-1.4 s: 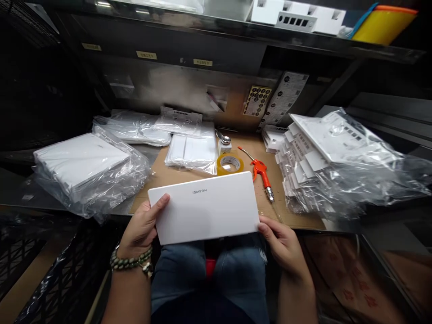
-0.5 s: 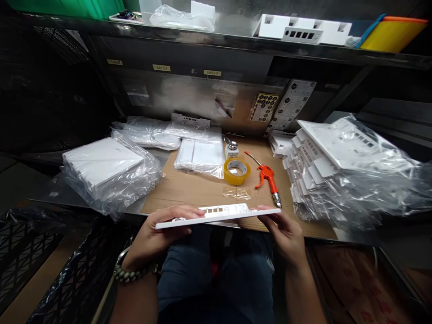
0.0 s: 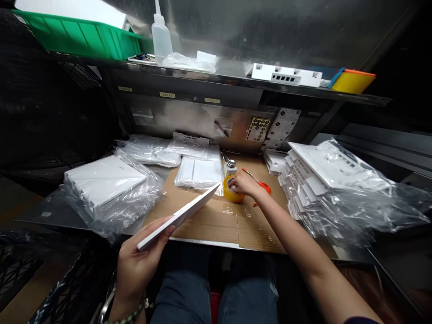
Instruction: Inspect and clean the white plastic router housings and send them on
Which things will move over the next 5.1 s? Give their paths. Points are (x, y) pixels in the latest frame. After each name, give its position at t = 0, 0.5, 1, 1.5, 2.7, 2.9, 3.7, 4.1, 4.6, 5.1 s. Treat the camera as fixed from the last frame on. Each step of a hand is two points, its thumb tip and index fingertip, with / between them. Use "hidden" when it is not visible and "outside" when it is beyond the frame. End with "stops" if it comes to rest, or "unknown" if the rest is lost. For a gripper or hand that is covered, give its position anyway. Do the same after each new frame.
white router housing: (181, 216) (179, 212) (178, 210) (183, 211) (194, 214) (195, 214) (217, 216) (228, 214) (212, 209) (204, 211)
small white wiping pad: (232, 184) (232, 160) (232, 161) (224, 171) (202, 219) (220, 195) (263, 194) (283, 220) (259, 219) (203, 248)
left hand: (172, 231)/(169, 219) (171, 230)/(168, 219) (171, 228)/(169, 217) (180, 229)/(180, 219) (193, 233)/(201, 222) (192, 234)/(199, 224) (199, 233)/(194, 218) (180, 200)/(208, 203) (188, 196)/(199, 185) (190, 198)/(183, 184)
right hand: (233, 188)/(230, 187) (235, 160)/(233, 160) (234, 162)/(232, 163) (225, 173)/(225, 174) (213, 211)/(209, 211) (219, 204)/(216, 205) (268, 190)/(259, 199) (290, 214)/(277, 218) (260, 226)/(261, 216) (207, 255)/(203, 249)

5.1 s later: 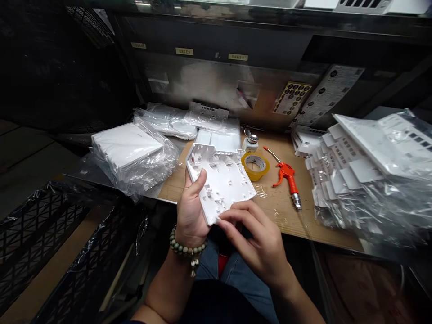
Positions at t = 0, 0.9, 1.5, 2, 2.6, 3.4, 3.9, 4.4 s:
white router housing: (220, 183) (219, 182) (209, 184) (206, 189) (228, 198) (235, 209) (241, 208) (220, 220)
small white wiping pad: (218, 219) (209, 225) (269, 196) (266, 202) (264, 181) (234, 175) (273, 166) (298, 180)
left hand: (207, 167)/(199, 154) (204, 168)/(193, 153) (170, 176)/(185, 169) (167, 178)/(182, 169) (210, 191)/(195, 171) (232, 197)/(218, 176) (222, 198)/(208, 178) (184, 207)/(190, 187)
right hand: (221, 226)/(218, 220) (218, 230)/(215, 223) (276, 202)/(273, 196) (275, 207)/(270, 202) (271, 185)/(269, 180) (245, 179)/(242, 171) (281, 173)/(280, 166) (302, 184)/(299, 181)

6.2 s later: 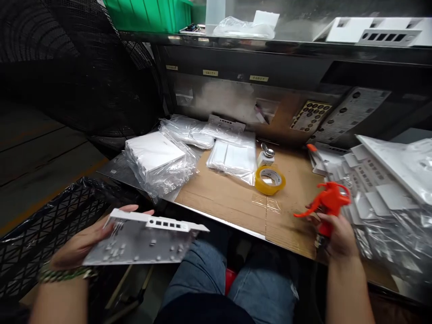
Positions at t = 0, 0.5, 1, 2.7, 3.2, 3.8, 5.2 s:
white router housing: (145, 239) (160, 240) (161, 238) (191, 234) (290, 224) (306, 230) (266, 185)
orange air blow gun: (329, 205) (207, 274) (225, 257) (311, 192) (340, 194) stops
left hand: (118, 215)/(135, 206) (145, 231)/(150, 235) (148, 248)/(154, 237) (174, 207)/(176, 204) (233, 173)/(235, 172) (236, 170)/(231, 168) (235, 130)/(243, 122)
right hand: (318, 211)/(313, 204) (203, 287)/(216, 283) (223, 266)/(232, 267) (295, 197)/(296, 188) (341, 240)/(317, 232) (363, 254)/(335, 244) (271, 205)/(266, 201)

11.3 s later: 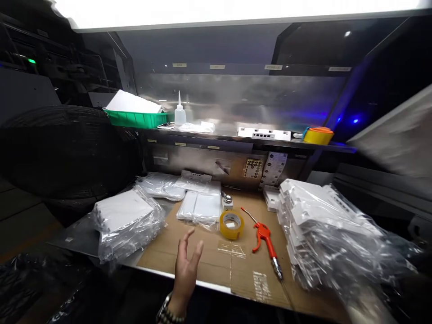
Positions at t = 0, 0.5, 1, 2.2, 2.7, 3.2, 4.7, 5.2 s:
white router housing: hidden (181, 266) (191, 267) (205, 263) (183, 258) (179, 257) (173, 258) (182, 258)
small white wiping pad: (231, 225) (231, 225) (231, 225) (231, 225) (230, 220) (236, 195) (213, 243) (208, 255)
left hand: (197, 242)/(192, 229) (138, 275)/(152, 244) (155, 278)/(162, 248) (127, 262)/(162, 241) (147, 254)/(156, 247) (146, 255)/(150, 246) (138, 265)/(153, 233) unknown

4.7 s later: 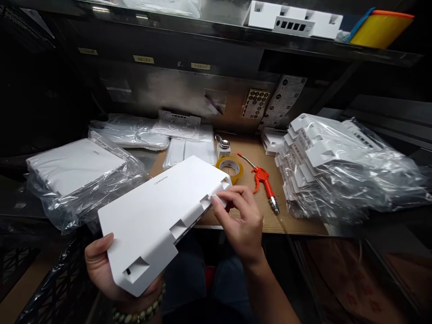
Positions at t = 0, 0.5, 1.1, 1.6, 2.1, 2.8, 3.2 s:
white router housing: (162, 219) (174, 216) (187, 212) (175, 216) (182, 215) (188, 219) (192, 223)
small white wiping pad: (214, 197) (210, 214) (271, 210) (152, 266) (144, 282) (269, 205) (265, 204)
right hand: (217, 200)/(215, 197) (221, 211)/(220, 209) (271, 210)/(274, 205) (176, 261)/(168, 253) (168, 276)/(158, 273) (275, 204)/(267, 203) (268, 203)/(259, 201)

